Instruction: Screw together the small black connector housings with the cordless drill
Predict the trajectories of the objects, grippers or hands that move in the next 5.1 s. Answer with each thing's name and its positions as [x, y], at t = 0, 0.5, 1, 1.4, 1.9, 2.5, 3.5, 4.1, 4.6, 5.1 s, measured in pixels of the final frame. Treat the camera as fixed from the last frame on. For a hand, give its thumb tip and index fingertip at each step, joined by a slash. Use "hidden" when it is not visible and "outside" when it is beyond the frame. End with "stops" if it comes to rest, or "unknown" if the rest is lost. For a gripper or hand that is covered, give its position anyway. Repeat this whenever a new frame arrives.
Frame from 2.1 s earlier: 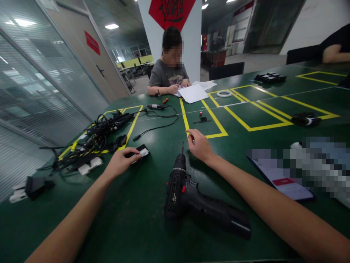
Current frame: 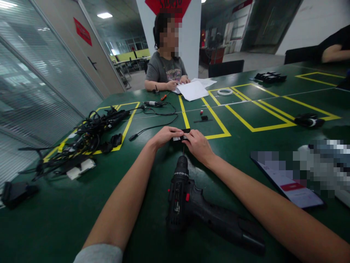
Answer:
black and red cordless drill: [196, 206] [196, 206] [196, 206] [196, 206] [196, 206] [195, 206] [223, 164] stops
right hand: [184, 141]/[183, 137] [184, 141]/[184, 138] [184, 142]/[184, 139] [184, 142]/[184, 137] [185, 143]/[183, 137] [195, 219]/[184, 182] [205, 163]/[204, 157] [205, 163]/[205, 165] [204, 163]/[206, 169] [203, 163]/[203, 157]

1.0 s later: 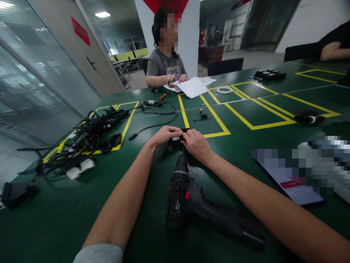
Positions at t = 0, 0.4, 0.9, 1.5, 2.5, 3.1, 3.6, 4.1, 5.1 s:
black and red cordless drill: [195, 203] [195, 203] [195, 203] [195, 204] [222, 162] [221, 161] [221, 163] stops
right hand: [183, 141]/[184, 138] [183, 141]/[183, 136] [184, 141]/[182, 136] [195, 217]/[183, 181] [204, 161]/[203, 155] [205, 161]/[204, 163] [203, 162]/[206, 167] [202, 162]/[202, 156] [202, 162]/[199, 151]

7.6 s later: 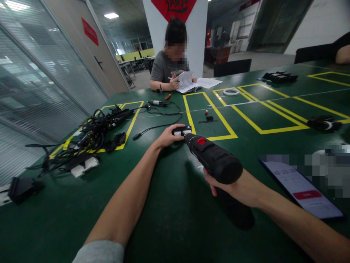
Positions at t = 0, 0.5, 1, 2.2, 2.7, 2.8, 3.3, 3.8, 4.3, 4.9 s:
black and red cordless drill: [220, 169] [221, 166] [224, 162] [222, 163] stops
right hand: [204, 181]/[197, 160] [204, 176]/[203, 172] [208, 168]/[208, 168] [205, 170]/[205, 169] stops

